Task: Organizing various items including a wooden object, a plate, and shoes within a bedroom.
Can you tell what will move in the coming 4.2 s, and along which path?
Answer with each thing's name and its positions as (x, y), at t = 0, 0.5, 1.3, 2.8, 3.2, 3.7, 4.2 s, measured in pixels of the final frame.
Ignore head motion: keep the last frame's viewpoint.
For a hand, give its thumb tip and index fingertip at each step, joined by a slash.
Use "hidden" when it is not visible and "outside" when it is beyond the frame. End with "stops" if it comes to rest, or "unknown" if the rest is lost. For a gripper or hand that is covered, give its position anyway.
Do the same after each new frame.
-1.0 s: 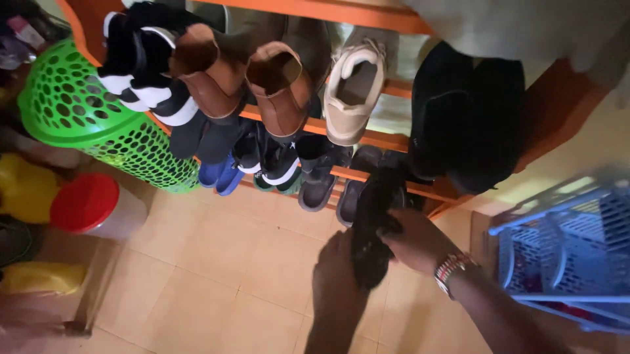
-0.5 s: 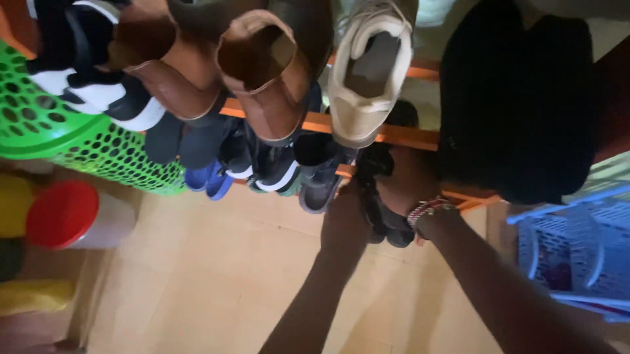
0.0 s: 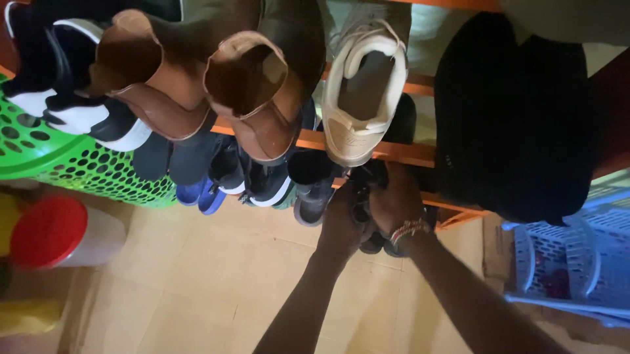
black shoe: (372, 169) (363, 171) (358, 159) hidden hidden hidden hidden
left hand: (377, 209)/(370, 180) (343, 186)/(347, 182) (359, 184)/(354, 166) outside outside unknown
right hand: (374, 180)/(377, 161) (340, 172)/(351, 163) (351, 170)/(371, 155) outside outside unknown

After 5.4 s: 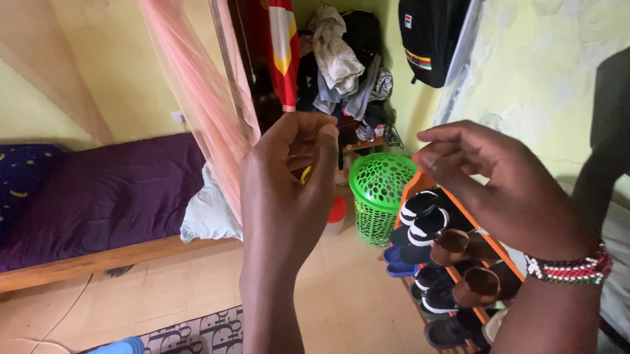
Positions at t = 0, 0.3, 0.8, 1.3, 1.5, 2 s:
left hand: (331, 130)/(333, 125) (324, 126)/(326, 121) (321, 91)/(322, 90) (285, 60)/(286, 61) (285, 51)/(287, 56) (290, 58)/(290, 58)
right hand: (427, 162)/(420, 144) (416, 158)/(408, 145) (388, 130)/(381, 114) (335, 92)/(333, 85) (331, 84)/(331, 79) (330, 83)/(330, 80)

